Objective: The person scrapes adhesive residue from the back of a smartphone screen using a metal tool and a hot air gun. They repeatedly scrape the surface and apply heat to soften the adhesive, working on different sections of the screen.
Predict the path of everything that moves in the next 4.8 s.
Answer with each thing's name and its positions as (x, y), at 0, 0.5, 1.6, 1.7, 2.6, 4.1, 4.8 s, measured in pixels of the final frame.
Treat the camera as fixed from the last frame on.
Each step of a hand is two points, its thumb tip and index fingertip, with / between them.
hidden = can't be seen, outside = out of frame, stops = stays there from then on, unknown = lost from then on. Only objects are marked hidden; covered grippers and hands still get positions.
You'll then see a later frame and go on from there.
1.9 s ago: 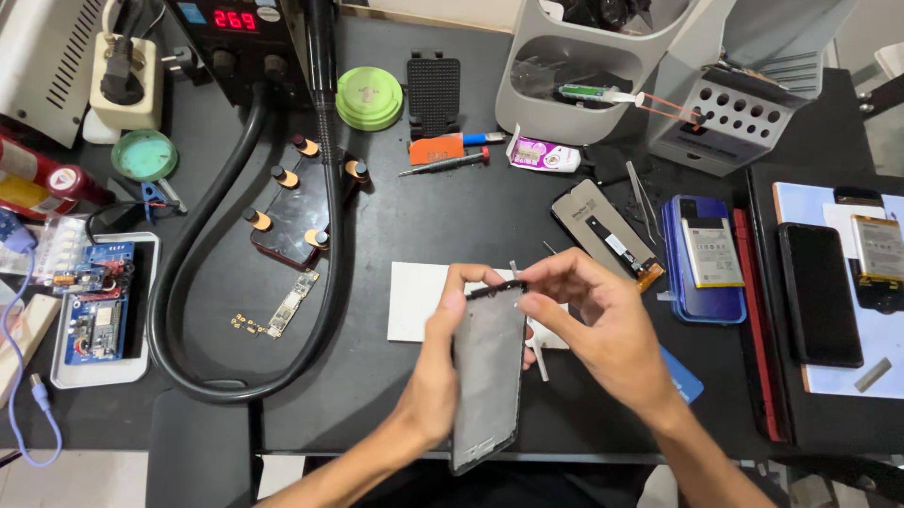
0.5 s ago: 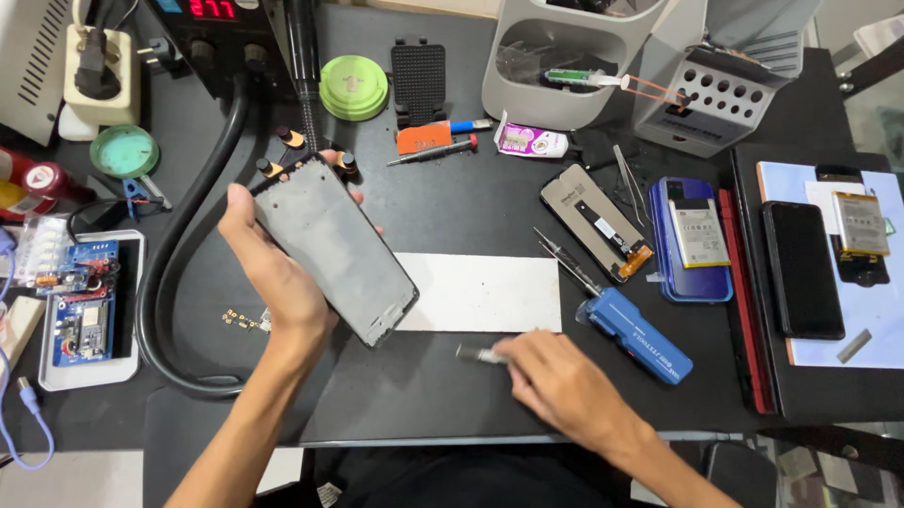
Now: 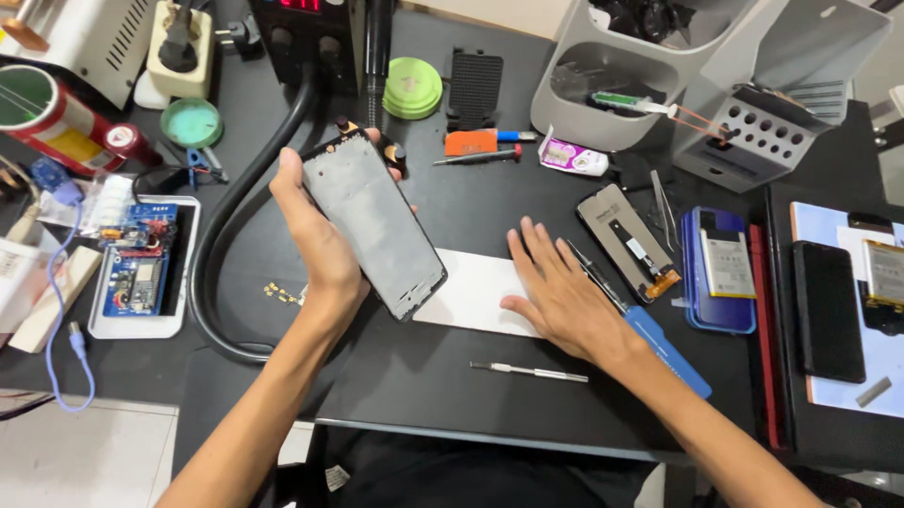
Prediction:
smartphone body with exposed silver frame: (373, 226) (362, 222) (492, 325) (490, 323) (480, 340) stops
silver metal craft knife: (530, 371) (530, 371) hidden hidden (524, 359) (525, 352) (528, 351)
left hand: (280, 153)/(377, 135) (262, 142)/(368, 128) (440, 219)/(543, 240) (437, 227)/(534, 236) (445, 275)/(488, 277) stops
right hand: (502, 312)/(500, 247) (463, 337)/(443, 281) (539, 370)/(539, 349) (558, 357)/(551, 346) (502, 330)/(510, 319) (508, 332)/(513, 320) (509, 332)/(515, 323)

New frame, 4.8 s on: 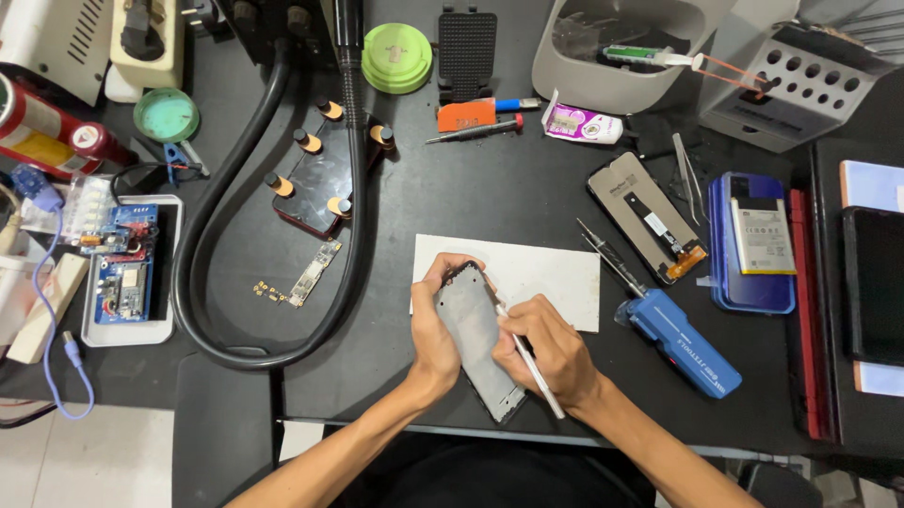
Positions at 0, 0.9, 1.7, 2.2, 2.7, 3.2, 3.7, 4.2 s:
silver metal craft knife: (525, 354) (518, 358) (521, 348) (531, 338) (530, 335) (534, 343) (521, 340) (525, 347)
right hand: (504, 333)/(509, 325) (498, 334)/(501, 323) (498, 329)/(501, 315) (506, 316)/(510, 302) (502, 314)/(507, 300) (506, 316)/(511, 305) (495, 314)/(500, 303) (501, 319)/(504, 308)

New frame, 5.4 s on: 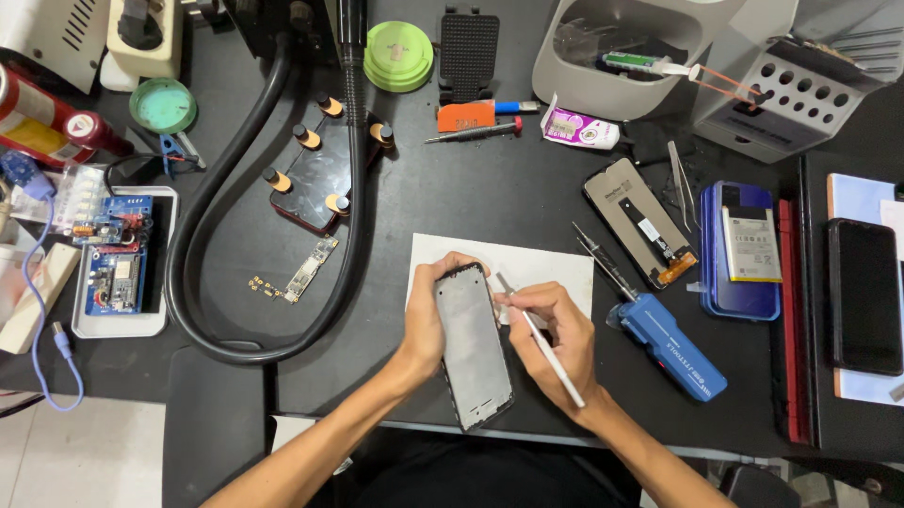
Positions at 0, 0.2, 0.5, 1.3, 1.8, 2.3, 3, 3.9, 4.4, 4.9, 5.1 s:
smartphone body with exposed silver frame: (473, 346) (473, 346) (472, 347) (479, 351) (481, 302) (497, 256) (492, 335) (490, 331) (484, 352) (456, 382) (463, 384)
silver metal craft knife: (541, 341) (530, 349) (525, 352) (526, 346) (549, 308) (550, 258) (551, 346) (539, 331) (544, 350) (604, 367) (609, 374)
left hand: (439, 261)/(482, 274) (437, 263)/(479, 277) (434, 266)/(476, 280) (440, 265)/(481, 281) (476, 212)/(513, 239) (479, 182)/(514, 206) (461, 242)/(507, 260) (452, 239)/(496, 257) (451, 256)/(497, 277) (468, 246)/(520, 305) (462, 245)/(521, 296)
right hand: (513, 314)/(517, 302) (500, 321)/(509, 311) (495, 322)/(503, 311) (501, 320)/(510, 308) (523, 279)/(533, 265) (527, 240)/(535, 216) (529, 319)/(538, 303) (519, 315)/(531, 301) (519, 322)/(527, 306) (553, 341)/(563, 326) (559, 350)/(574, 332)

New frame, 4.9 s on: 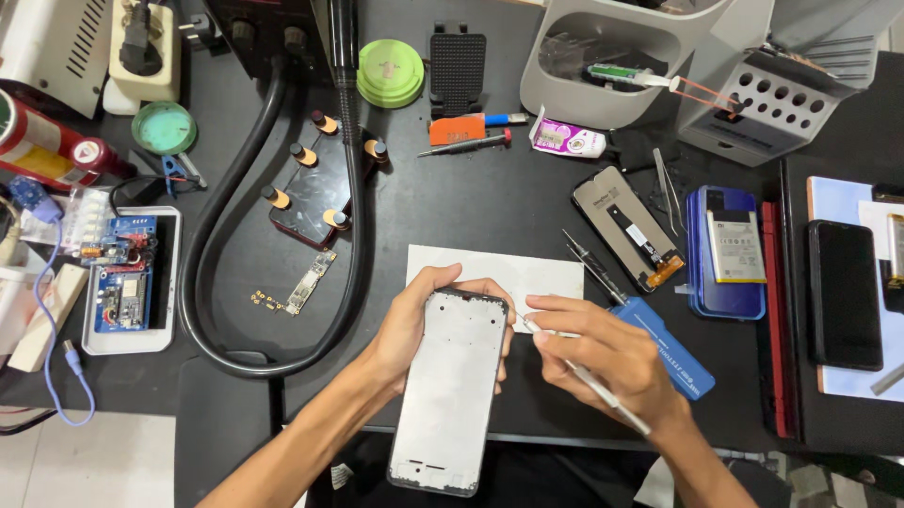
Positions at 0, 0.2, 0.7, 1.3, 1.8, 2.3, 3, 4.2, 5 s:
smartphone body with exposed silver frame: (449, 392) (455, 394) (488, 405) (473, 411) (468, 411) (468, 406) (469, 407) (488, 417) (502, 420)
silver metal craft knife: (586, 374) (590, 381) (593, 407) (599, 408) (611, 404) (613, 396) (617, 394) (621, 366) (574, 355)
left hand: (457, 264)/(508, 317) (451, 263)/(508, 310) (457, 293)/(526, 328) (464, 279)/(526, 329) (473, 278)/(529, 340) (472, 275)/(527, 338) (478, 275)/(533, 338) (480, 270)/(542, 345) (508, 292)/(537, 340)
right hand: (539, 351)/(547, 337) (544, 360)/(557, 342) (552, 378)/(574, 368) (553, 370)/(573, 360) (560, 374)/(574, 362) (558, 366)/(578, 360) (564, 369)/(579, 364) (568, 340)/(567, 312) (549, 358)/(555, 331)

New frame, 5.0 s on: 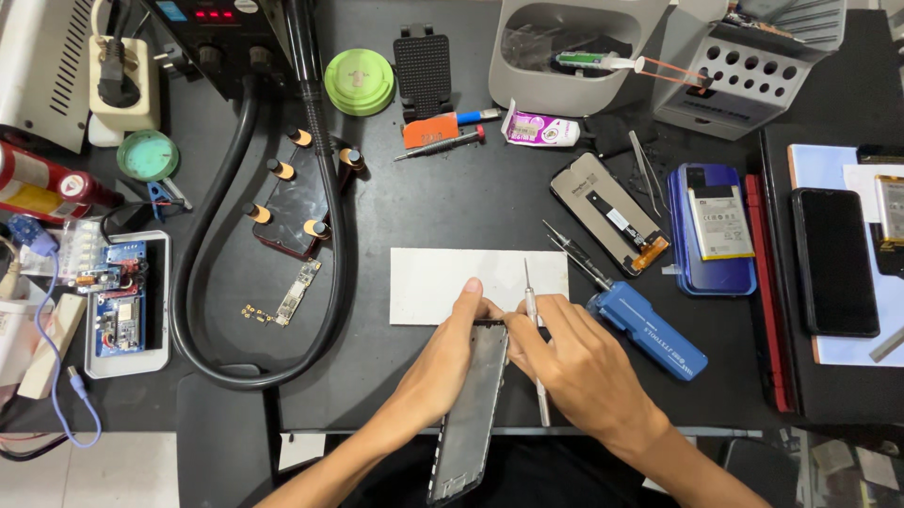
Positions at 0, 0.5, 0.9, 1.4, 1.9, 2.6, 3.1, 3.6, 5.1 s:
smartphone body with exposed silver frame: (470, 412) (469, 417) (464, 383) (453, 409) (454, 417) (456, 422) (453, 425) (452, 431) (451, 434)
silver metal craft knife: (537, 343) (528, 340) (608, 322) (626, 327) (614, 349) (636, 338) (631, 357) (643, 376) (637, 386)
left hand: (468, 285)/(505, 331) (478, 294)/(504, 335) (439, 260)/(499, 301) (427, 257)/(507, 326) (430, 264)/(509, 332) (428, 264)/(512, 331) (426, 268)/(511, 338) (426, 274)/(512, 344) (434, 270)/(518, 361)
right hand: (514, 347)/(516, 320) (511, 349)/(513, 321) (575, 312)/(582, 313) (592, 298)/(587, 275) (564, 345)/(562, 328) (576, 335)/(585, 332) (558, 355)/(570, 334) (572, 357)/(592, 341) (571, 369)/(588, 350)

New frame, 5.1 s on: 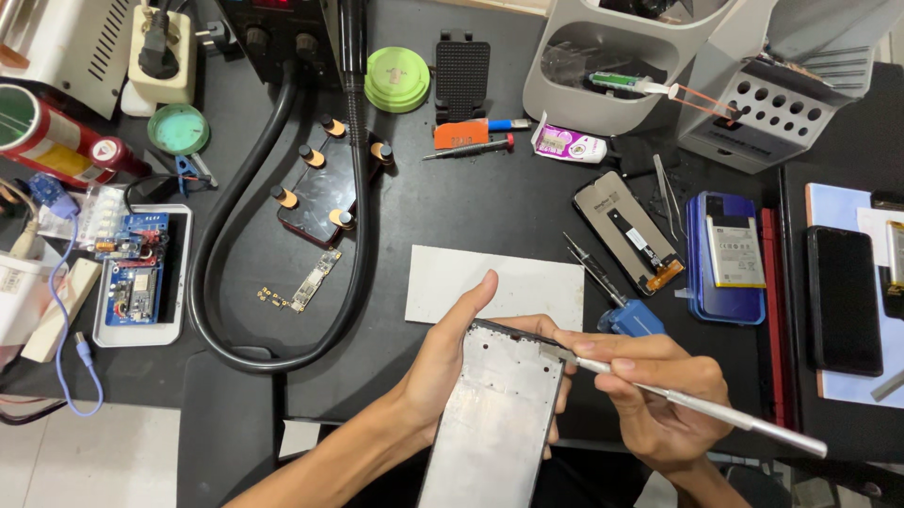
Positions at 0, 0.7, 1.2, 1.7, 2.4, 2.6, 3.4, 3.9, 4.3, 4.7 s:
silver metal craft knife: (678, 397) (673, 395) (674, 392) (679, 397) (661, 400) (657, 397) (651, 387) (677, 396) (682, 405) (661, 395)
right hand: (611, 375)/(630, 358) (599, 369)/(623, 353) (602, 368)/(622, 353) (609, 367)/(630, 355) (588, 372)/(610, 357) (587, 370)/(605, 355) (588, 371)/(602, 351) (607, 371)/(630, 358) (611, 377)/(635, 364) (595, 370)/(616, 356)

